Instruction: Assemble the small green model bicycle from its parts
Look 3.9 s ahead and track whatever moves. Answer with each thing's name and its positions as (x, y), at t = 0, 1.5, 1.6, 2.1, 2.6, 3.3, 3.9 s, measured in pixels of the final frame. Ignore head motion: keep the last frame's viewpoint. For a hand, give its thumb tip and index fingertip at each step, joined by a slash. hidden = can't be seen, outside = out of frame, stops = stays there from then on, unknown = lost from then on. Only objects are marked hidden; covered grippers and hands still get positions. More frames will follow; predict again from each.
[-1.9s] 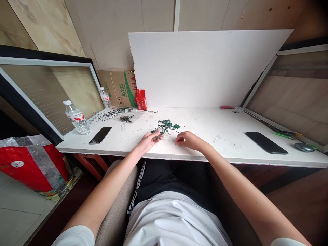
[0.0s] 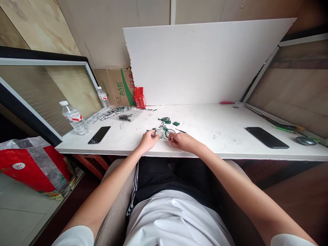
right hand: (172, 141)/(170, 140) (169, 136)/(169, 138) stops

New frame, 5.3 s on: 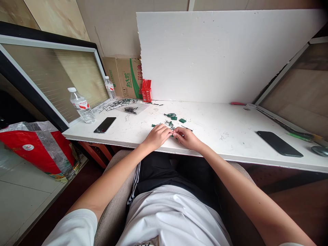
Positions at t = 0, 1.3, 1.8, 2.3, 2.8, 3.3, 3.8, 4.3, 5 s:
right hand: (174, 134)/(174, 136) (174, 135)/(172, 134) (173, 135)/(173, 132) (174, 135)/(173, 133) (175, 133)/(172, 133) (176, 133)/(173, 133) (175, 133)/(173, 133) (176, 133)/(172, 132) (189, 126)/(190, 126)

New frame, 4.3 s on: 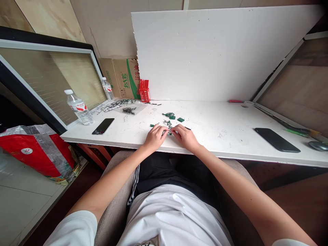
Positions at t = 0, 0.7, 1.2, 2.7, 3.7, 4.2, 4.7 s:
thin black model part: (188, 128) (189, 124) (190, 122) (177, 125) stops
right hand: (173, 132)/(170, 131) (187, 125)/(188, 125) (189, 121)/(189, 123) (179, 125)/(176, 124) (178, 126)/(173, 124) (176, 127)/(174, 119) (178, 126)/(174, 122)

